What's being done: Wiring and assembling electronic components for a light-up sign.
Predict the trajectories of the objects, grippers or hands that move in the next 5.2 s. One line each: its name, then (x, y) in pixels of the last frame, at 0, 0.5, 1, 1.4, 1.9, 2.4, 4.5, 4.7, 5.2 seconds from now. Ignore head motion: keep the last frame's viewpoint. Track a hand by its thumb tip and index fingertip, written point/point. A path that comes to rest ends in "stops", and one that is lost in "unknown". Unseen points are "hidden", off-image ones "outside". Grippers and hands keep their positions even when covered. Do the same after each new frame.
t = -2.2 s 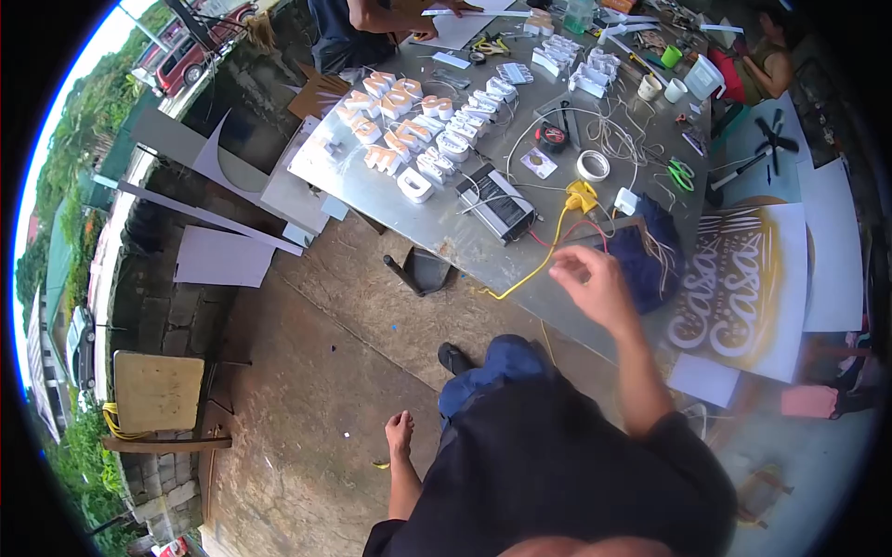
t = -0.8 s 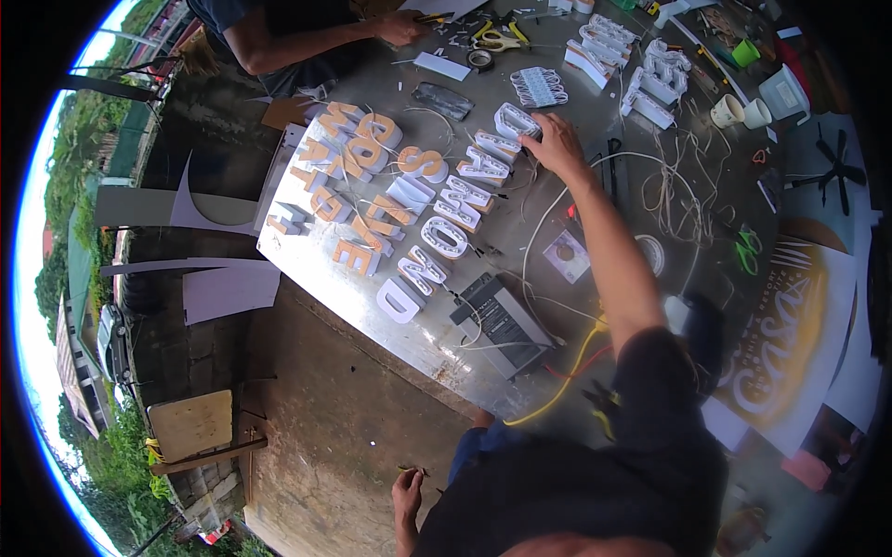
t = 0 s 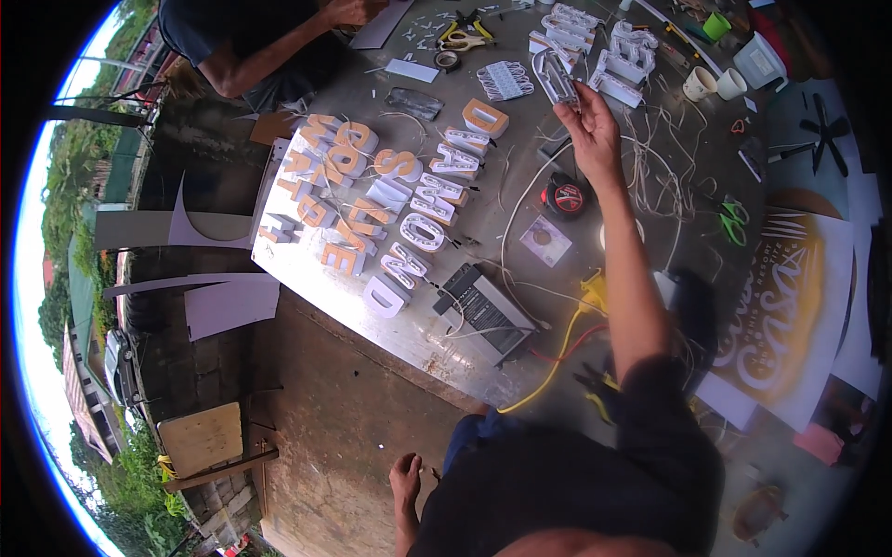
white LED letter D: (555, 78) (447, 426) (443, 485) (481, 509) (592, 523) hidden (573, 429) (575, 426) (571, 434)
left hand: (418, 458)/(416, 456) (395, 424)/(445, 398) (430, 485)/(451, 472) (468, 513)/(487, 483) (571, 517)/(582, 472) (622, 515)/(625, 509) (544, 399)/(547, 395) (548, 398)/(548, 395) (559, 414)/(558, 409)
right hand: (559, 106)/(569, 81) (482, 461)/(468, 414) (530, 501)/(529, 490) (587, 512)/(587, 510) (607, 526)/(610, 528) (616, 521)/(615, 519) (562, 439)/(566, 418) (576, 428)/(585, 407) (567, 422)/(571, 411)

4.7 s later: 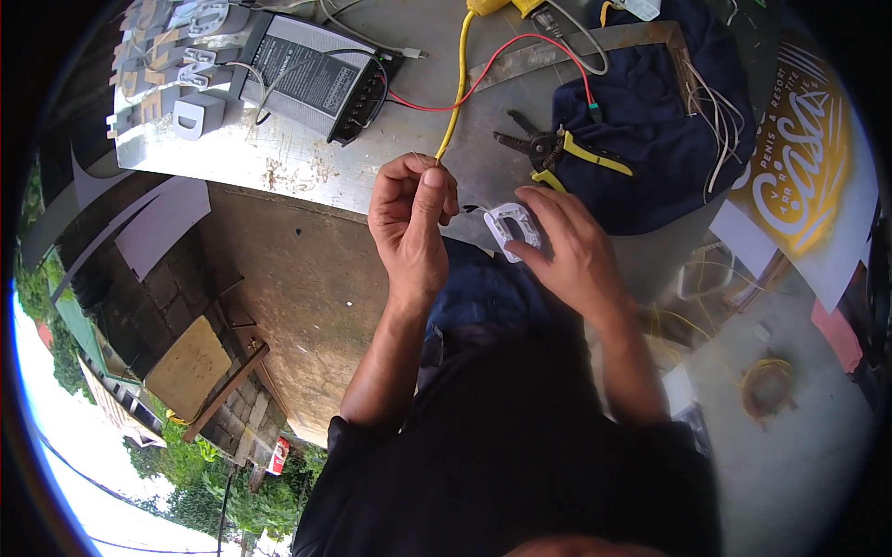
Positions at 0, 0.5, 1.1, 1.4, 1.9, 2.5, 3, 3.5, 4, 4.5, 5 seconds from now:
white LED letter D: (513, 230) (504, 246) (496, 237) (504, 236) (518, 236) (513, 232) (513, 223) (500, 205) (499, 200) (500, 204) (503, 209)
red power lead with barrel plug: (507, 43) (507, 43) (507, 43) (507, 43) (513, 43) (512, 36) (493, 54) (491, 75) stops
left hand: (432, 172)/(432, 167) (468, 205)/(466, 196) (465, 204)/(464, 192) (457, 188)/(462, 191) (450, 183)/(455, 188) (463, 171)/(469, 169) (472, 178)/(472, 169) (463, 181)/(471, 172) (470, 182)/(473, 169) stops
right hand: (522, 235)/(529, 193) (490, 220)/(494, 199) (480, 192)/(479, 188) (487, 185)/(488, 178) (597, 102)/(609, 96) (604, 113)/(613, 93) (554, 135)/(543, 121) (555, 149)/(534, 133) (550, 149)/(531, 135) (545, 150)/(528, 135) (529, 154)/(526, 134)

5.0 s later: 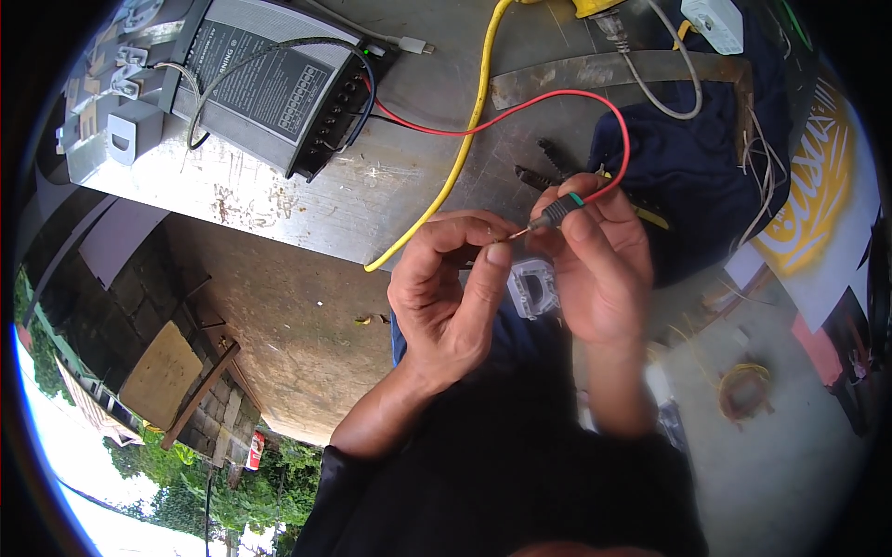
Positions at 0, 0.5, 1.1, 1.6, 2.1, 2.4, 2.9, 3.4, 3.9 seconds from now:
white LED letter D: (532, 288) (532, 287) (535, 290) (537, 291) (538, 296) (539, 296) (533, 296) (537, 353) hidden
red power lead with barrel plug: (541, 97) (543, 87) (537, 84) (537, 82) (539, 83) (541, 84) (535, 80) (538, 72) (538, 72)
left hand: (497, 246)/(494, 233) (490, 237)/(484, 207) (487, 240)/(498, 214) (494, 247)/(508, 231) (499, 250)/(512, 233) (500, 252)/(513, 236) (468, 225)/(448, 186) (476, 279)/(455, 248) (652, 446)/(653, 425)
right hand: (574, 217)/(570, 183) (559, 221)/(564, 183) (558, 221)/(557, 186) (557, 217)/(551, 185) (557, 222)/(552, 188) (557, 220)/(553, 188) (584, 193)/(581, 172) (623, 246)/(663, 201) (539, 336)/(544, 304)

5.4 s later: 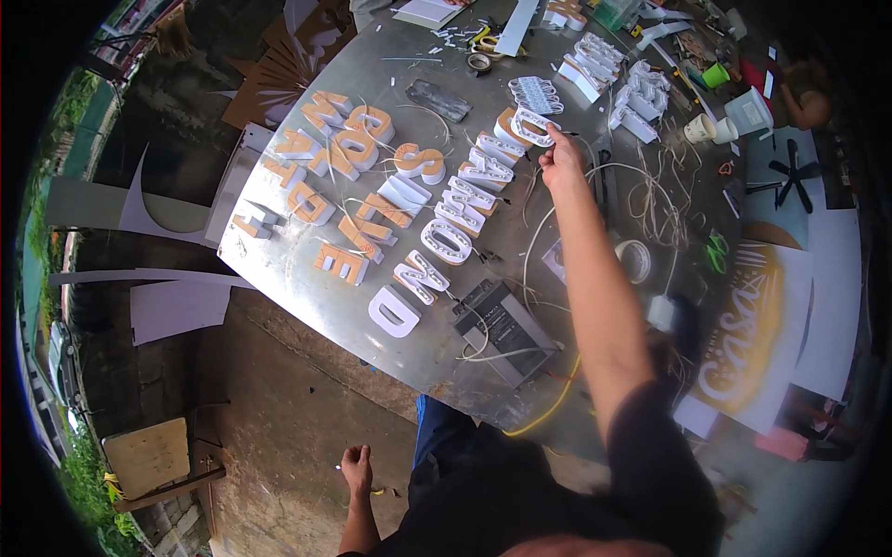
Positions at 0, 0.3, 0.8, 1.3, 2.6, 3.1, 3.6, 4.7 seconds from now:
white LED letter I: (499, 149) (499, 149) (499, 149) (499, 149) (499, 149) (501, 446) (550, 464) (550, 453)
left hand: (364, 446)/(364, 450) (367, 439)/(366, 443) (371, 438)/(370, 445) (374, 436)/(374, 444) (370, 433)/(370, 439) (535, 387)/(556, 409) (608, 443)/(611, 446) (593, 432)/(593, 427)
right hand: (546, 126)/(550, 132) (536, 128)/(543, 135) (536, 135)/(538, 138) (521, 156)/(524, 146) (538, 161)/(544, 153) (590, 437)/(588, 433) (613, 481)/(619, 477) (590, 449)/(584, 450)

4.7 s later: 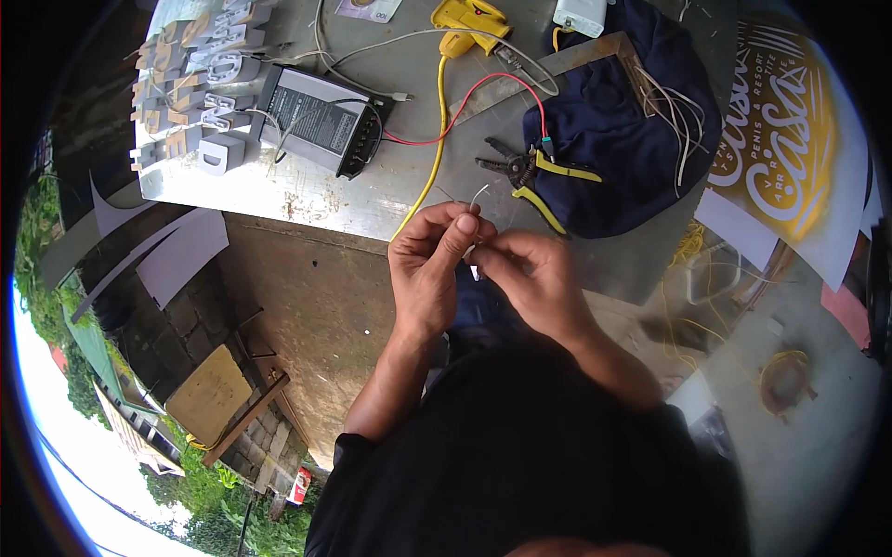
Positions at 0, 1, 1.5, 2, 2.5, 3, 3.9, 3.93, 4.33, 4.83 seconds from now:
white LED letter I: (475, 269) (426, 235) (436, 216) (427, 216) (431, 228) (427, 227) (440, 228) (443, 228) (435, 220) (452, 204)
red power lead with barrel plug: (478, 85) (473, 88) (473, 89) (472, 94) (472, 94) (472, 94) (472, 94) (472, 94) (481, 94) (463, 133)
left hand: (466, 220)/(474, 211) (401, 272)/(403, 262) (444, 245)/(440, 244) (447, 249)/(434, 247) (469, 280)/(454, 276) (471, 292)/(454, 285) (460, 270)/(449, 268) (459, 266)/(450, 264) (447, 254)/(442, 249) (449, 249)/(442, 247)
right hand: (482, 255)/(480, 258) (555, 147)/(569, 139) (550, 146)/(551, 139) (559, 179)/(580, 138) (502, 287)/(496, 256) (522, 277)/(522, 272) (557, 168)/(576, 156) (562, 156)/(580, 143) (567, 139)/(579, 133) (554, 179)/(531, 177)

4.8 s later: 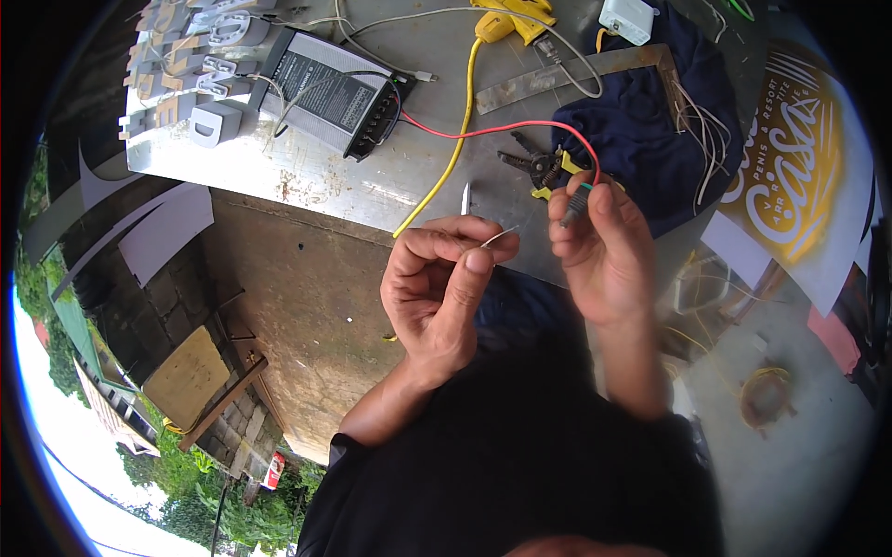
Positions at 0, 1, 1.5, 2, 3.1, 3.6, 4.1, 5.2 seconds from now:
white LED letter I: (466, 199) (459, 200) (461, 198) (459, 197) (469, 213) (465, 220) (475, 223) (475, 217)
red power lead with barrel plug: (513, 125) (510, 128) (509, 124) (516, 111) (508, 109) (504, 109) (508, 107) (489, 79)
left hand: (480, 253)/(471, 250) (502, 259)/(481, 255) (502, 254)/(484, 248) (501, 248)/(489, 234) (480, 253)/(481, 221) (482, 255)/(490, 229) (486, 249)/(499, 230) (462, 230)/(434, 219)
right hand: (600, 189)/(572, 183) (591, 188)/(557, 179) (587, 185)/(556, 174) (570, 193)/(556, 177) (528, 216)/(529, 193) (517, 215)/(523, 198) (518, 211)/(525, 199) (567, 178)/(547, 173)

